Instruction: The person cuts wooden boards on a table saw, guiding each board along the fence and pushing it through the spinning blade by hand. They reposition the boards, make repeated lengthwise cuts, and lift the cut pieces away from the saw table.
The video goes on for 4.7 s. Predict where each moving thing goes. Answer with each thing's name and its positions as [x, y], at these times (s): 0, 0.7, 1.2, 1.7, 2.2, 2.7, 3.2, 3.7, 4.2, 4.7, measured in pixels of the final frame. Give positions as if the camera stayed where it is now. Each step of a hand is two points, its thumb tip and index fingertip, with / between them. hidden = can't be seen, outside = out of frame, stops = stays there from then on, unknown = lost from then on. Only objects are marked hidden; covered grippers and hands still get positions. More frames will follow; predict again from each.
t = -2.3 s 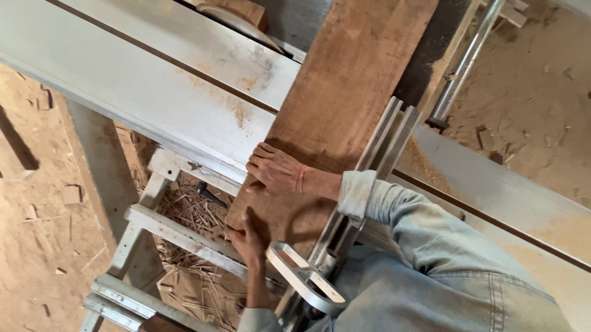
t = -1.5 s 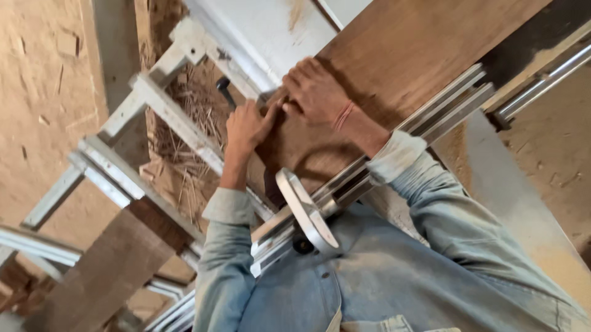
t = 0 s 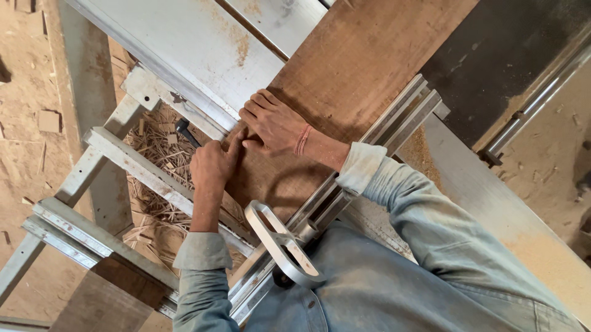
wide brown wooden board: [346, 83] [340, 90] [336, 95] [334, 98] [319, 108] [258, 122] [222, 281] outside [442, 225] [487, 195]
metal sliding saw table with outrigger frame and fence: [235, 78] [235, 77] [235, 77] [234, 78] [232, 80] [447, 252] stops
left hand: [242, 134]/[221, 156] [241, 135]/[220, 159] [239, 136]/[220, 157] [238, 138]/[219, 154] [239, 135]/[223, 147] [167, 170]/[123, 176] [192, 331]/outside outside [390, 229]/[386, 208] [398, 234]/[371, 213]
right hand: [246, 143]/[247, 113] [245, 145]/[247, 112] [242, 146]/[246, 113] [240, 149]/[245, 113] [242, 146]/[245, 112] [181, 169]/[170, 122] [228, 258]/[211, 244] outside/[478, 310] outside [508, 242]/[513, 237]

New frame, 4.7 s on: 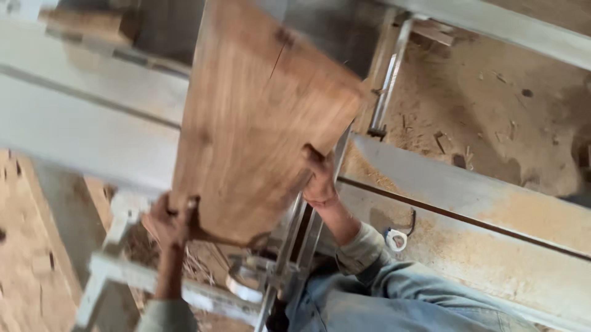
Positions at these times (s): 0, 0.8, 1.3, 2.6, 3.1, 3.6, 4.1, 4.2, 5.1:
wide brown wooden board: [259, 124] [251, 142] [251, 161] [258, 163] [248, 157] stops
metal sliding saw table with outrigger frame and fence: [143, 157] [143, 157] [143, 157] [146, 174] [132, 175] [138, 173] [138, 178] [140, 178] [149, 178]
left hand: [197, 196]/[177, 189] [206, 186]/[192, 205] [210, 193]/[192, 219] [228, 188]/[195, 198] [211, 195]/[194, 191] [206, 196]/[194, 195] stops
right hand: [304, 159]/[305, 152] [307, 96]/[312, 80] [299, 97]/[303, 96] [342, 123]/[340, 116] [192, 206]/[187, 183] [182, 210]/[191, 177] stops

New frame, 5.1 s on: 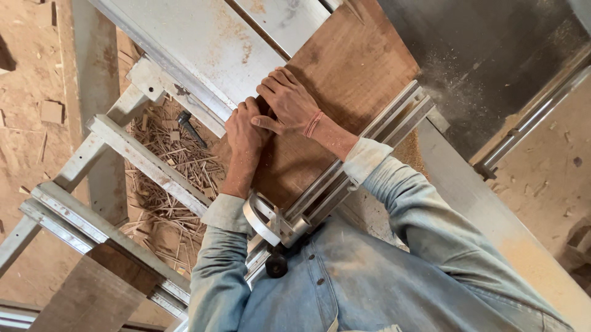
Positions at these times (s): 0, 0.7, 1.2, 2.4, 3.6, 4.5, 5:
wide brown wooden board: [323, 97] [320, 100] [320, 104] [377, 174] [442, 248] outside [272, 331]
metal sliding saw table with outrigger frame and fence: [238, 76] [236, 76] [236, 77] [302, 150] [375, 261] stops
left hand: [262, 113]/[252, 107] [262, 113]/[251, 107] [260, 114]/[251, 108] [319, 170]/[308, 163] [361, 286]/[330, 259] outside outside
right hand: [251, 125]/[262, 90] [251, 126]/[262, 91] [252, 126]/[264, 92] [316, 198]/[323, 159] [395, 300]/[400, 265] outside outside

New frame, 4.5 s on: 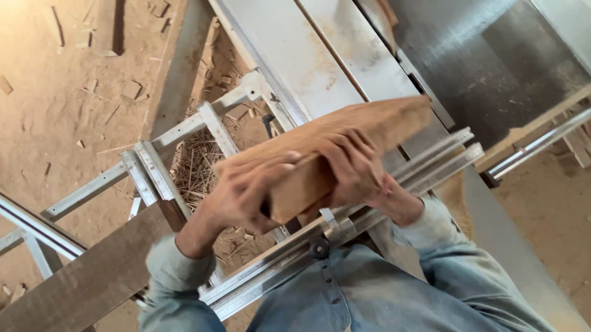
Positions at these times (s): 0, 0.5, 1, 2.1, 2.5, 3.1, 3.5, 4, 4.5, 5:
wide brown wooden board: [319, 152] [231, 105] [260, 67] hidden hidden hidden hidden hidden hidden hidden
long narrow dark wooden plank: [88, 281] [88, 281] [88, 281] outside [49, 307] outside [38, 276] [166, 220] [270, 180] [304, 161]
curved metal flip stop with black knob: [331, 226] [331, 226] [331, 226] [331, 226] [331, 226] [331, 226] [331, 226] [331, 226] [327, 236] [322, 235]
left hand: [286, 202]/[285, 169] [176, 143]/[168, 147] [228, 120]/[239, 116] [126, 295]/[105, 301] [133, 303]/[108, 309] [32, 316]/[6, 319] [49, 299]/[31, 293] [154, 259]/[142, 235] [247, 218]/[233, 197] [263, 181]/[260, 158]
right hand: [303, 210]/[319, 144] [235, 192]/[227, 160] [277, 142]/[274, 129] [169, 221]/[159, 209] [141, 275]/[106, 287] [146, 256]/[117, 251] [174, 219]/[135, 206] [270, 182]/[260, 144] [347, 284]/[344, 270] [346, 285]/[342, 269]

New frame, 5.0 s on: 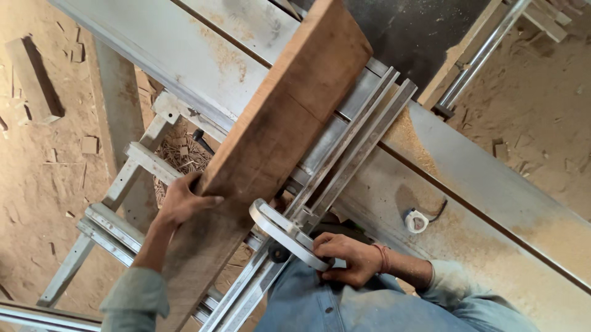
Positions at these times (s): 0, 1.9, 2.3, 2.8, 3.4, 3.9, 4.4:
long narrow dark wooden plank: [249, 166] [235, 208] [258, 172] [260, 172] [255, 175] stops
metal sliding saw table with outrigger frame and fence: [231, 94] [225, 111] [219, 95] stops
curved metal flip stop with black knob: [289, 236] [260, 221] stops
left hand: [218, 202]/[209, 178] [249, 162]/[249, 159] [247, 174]/[245, 160] [244, 180]/[241, 165] [242, 177]/[238, 167] stops
right hand: [327, 277]/[316, 263] [248, 159]/[245, 143] [233, 164]/[252, 148] [233, 159]/[259, 141] stops

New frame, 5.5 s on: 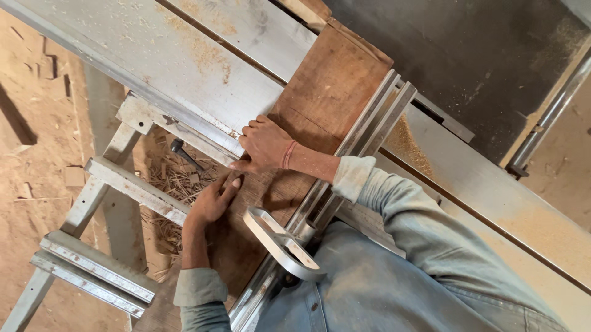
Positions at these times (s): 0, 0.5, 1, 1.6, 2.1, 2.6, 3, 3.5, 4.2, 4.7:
long narrow dark wooden plank: [260, 184] [254, 187] [282, 209] [324, 231] [351, 254] [361, 233] [388, 188] [429, 165] [436, 161] [444, 170]
metal sliding saw table with outrigger frame and fence: [217, 100] [216, 104] [246, 126] [310, 170] [325, 184] [325, 184] [325, 184] [325, 184] [325, 184] [339, 189]
left hand: [236, 183]/[229, 171] [235, 177]/[224, 182] [259, 198]/[244, 193] [225, 298]/[218, 306] unknown
right hand: [231, 169]/[256, 146] [228, 166]/[253, 143] [258, 185]/[281, 163] [322, 225]/[337, 209] [319, 279]/[322, 266] [308, 301]/[295, 278] [314, 277]/[318, 257] [328, 245]/[340, 225] [333, 224]/[348, 215] [350, 248]/[353, 217]

